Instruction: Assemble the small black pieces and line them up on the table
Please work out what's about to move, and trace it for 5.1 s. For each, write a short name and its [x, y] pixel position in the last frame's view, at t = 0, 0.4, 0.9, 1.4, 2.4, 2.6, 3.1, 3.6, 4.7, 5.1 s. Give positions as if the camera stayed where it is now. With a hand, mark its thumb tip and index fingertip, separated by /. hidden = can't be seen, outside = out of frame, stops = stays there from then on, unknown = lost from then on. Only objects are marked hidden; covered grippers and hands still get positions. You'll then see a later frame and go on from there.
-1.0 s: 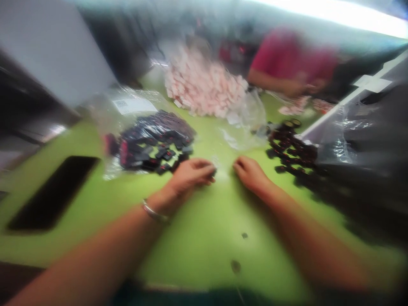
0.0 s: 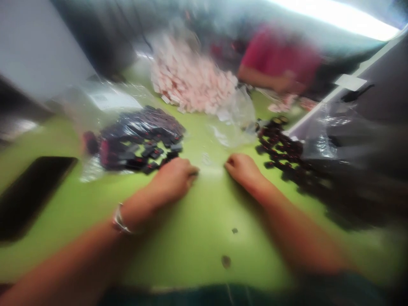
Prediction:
small black plastic piece: [193, 173] [206, 171] [206, 170] [206, 171] [195, 159] [194, 159] [201, 163] [202, 165] [205, 167] [205, 168]
left hand: [195, 177]/[199, 177] [207, 170]/[208, 165] [207, 170]/[209, 163] [207, 171]/[209, 164] [197, 157]/[196, 153] [198, 159]/[197, 153] [202, 164]/[203, 157] [203, 165]/[203, 159] [206, 168]/[205, 161] [205, 167]/[205, 161]
right hand: [228, 164]/[228, 167] [223, 161]/[221, 164] [211, 168]/[212, 170] [210, 170]/[212, 171] [223, 152]/[222, 157] [217, 153]/[221, 160] [214, 156]/[214, 158] [206, 163]/[208, 165] [208, 165]/[212, 168] [207, 164]/[213, 168]

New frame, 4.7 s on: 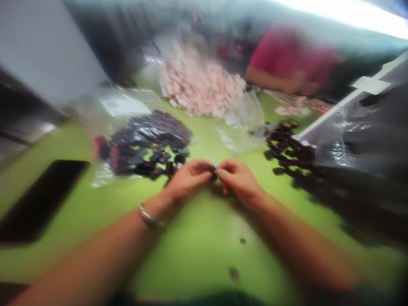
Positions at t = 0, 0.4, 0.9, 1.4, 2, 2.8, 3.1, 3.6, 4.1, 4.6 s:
small black plastic piece: [213, 173] [213, 174] [214, 176] [214, 174] [214, 175] [215, 175] [216, 176] [215, 211] [213, 244] [213, 244]
small black plastic piece: hidden hidden hidden hidden hidden hidden hidden hidden [188, 152] [203, 171]
left hand: [214, 175]/[213, 167] [213, 174]/[213, 167] [214, 177]/[214, 169] [213, 174]/[213, 168] [213, 174]/[213, 167] [214, 176]/[215, 169] [217, 179]/[215, 171] [190, 160]/[185, 155] [190, 157]/[193, 149] [203, 163]/[209, 166]
right hand: [215, 172]/[220, 175] [215, 170]/[220, 175] [218, 175]/[221, 177] [216, 172]/[220, 175] [217, 173]/[220, 177] [218, 174]/[221, 177] [220, 176]/[222, 179] [216, 203]/[223, 207] [224, 166]/[221, 168] [221, 167]/[220, 170]

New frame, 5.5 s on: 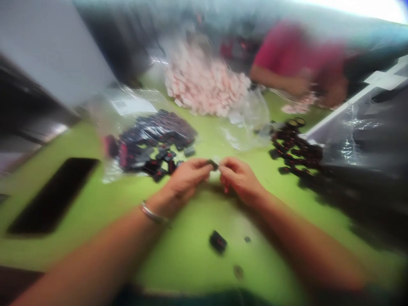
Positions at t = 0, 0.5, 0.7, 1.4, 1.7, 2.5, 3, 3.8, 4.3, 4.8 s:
small black plastic piece: [213, 165] [214, 170] [215, 170] [211, 168] [206, 159] [207, 161] [214, 169] [212, 166] [216, 170] [217, 171]
left hand: [216, 168]/[215, 166] [217, 167]/[219, 163] [217, 167]/[219, 165] [216, 165]/[212, 163] [207, 157]/[204, 156] [209, 159]/[207, 158] [216, 167]/[214, 163] [214, 163]/[212, 158] [217, 168]/[218, 165] [218, 171]/[220, 166]
right hand: [218, 169]/[221, 172] [223, 168]/[223, 172] [223, 168]/[222, 172] [222, 173]/[213, 171] [233, 160]/[228, 157] [224, 168]/[221, 171] [222, 167]/[219, 169] [224, 167]/[215, 160] [218, 167]/[220, 170] [221, 170]/[225, 175]

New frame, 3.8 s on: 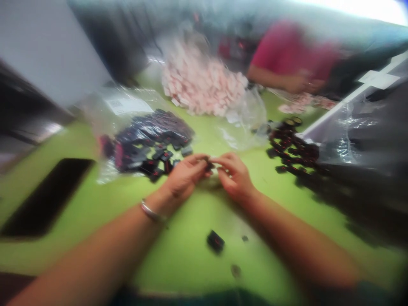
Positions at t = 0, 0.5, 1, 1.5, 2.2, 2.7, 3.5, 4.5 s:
small black plastic piece: [209, 166] [213, 169] [214, 170] [214, 170] [215, 171] [214, 170] [215, 170] [218, 179]
left hand: [211, 163]/[210, 157] [215, 168]/[216, 164] [215, 171]/[218, 165] [214, 168]/[216, 165] [217, 171]/[219, 167] [215, 168]/[218, 165] [215, 170]/[219, 165] [212, 167]/[211, 161]
right hand: [222, 167]/[213, 159] [216, 167]/[217, 170] [219, 170]/[222, 174] [216, 169]/[220, 173] [219, 171]/[223, 173] [216, 169]/[221, 173] [218, 171]/[222, 174] [218, 172]/[226, 180]

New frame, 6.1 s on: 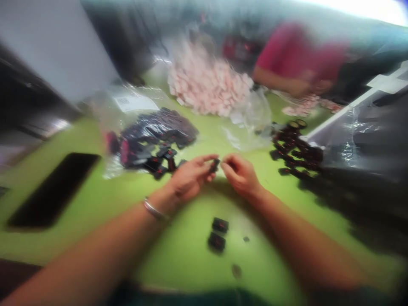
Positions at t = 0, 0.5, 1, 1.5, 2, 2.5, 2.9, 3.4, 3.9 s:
small black plastic piece: [215, 165] [215, 167] [216, 168] [207, 157] [207, 160] [211, 161] [208, 159] [210, 160] [214, 165]
left hand: [217, 165]/[219, 158] [217, 166]/[220, 158] [217, 167]/[221, 158] [210, 158]/[209, 150] [209, 161]/[209, 152] [212, 162]/[212, 153] [209, 160]/[210, 152] [212, 161]/[212, 153] [217, 165]/[219, 158]
right hand: [223, 165]/[225, 169] [222, 168]/[224, 173] [217, 167]/[225, 168] [223, 166]/[226, 171] [223, 167]/[220, 169] [224, 166]/[222, 169] [233, 162]/[229, 163] [226, 161]/[225, 163] [223, 163]/[221, 166]

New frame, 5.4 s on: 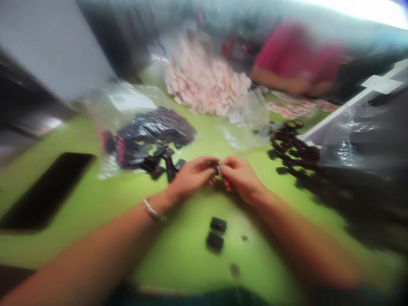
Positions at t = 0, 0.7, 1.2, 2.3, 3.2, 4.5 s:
small black plastic piece: [216, 167] [216, 168] [216, 167] [217, 168] [218, 219] [218, 219]
left hand: [218, 171]/[220, 160] [218, 170]/[219, 160] [217, 170]/[219, 158] [218, 173]/[220, 159] [185, 163]/[184, 164] [205, 170]/[211, 165]
right hand: [220, 169]/[224, 171] [219, 169]/[223, 171] [218, 167]/[223, 170] [220, 172]/[223, 174] [223, 188]/[226, 193] [224, 166]/[221, 169]

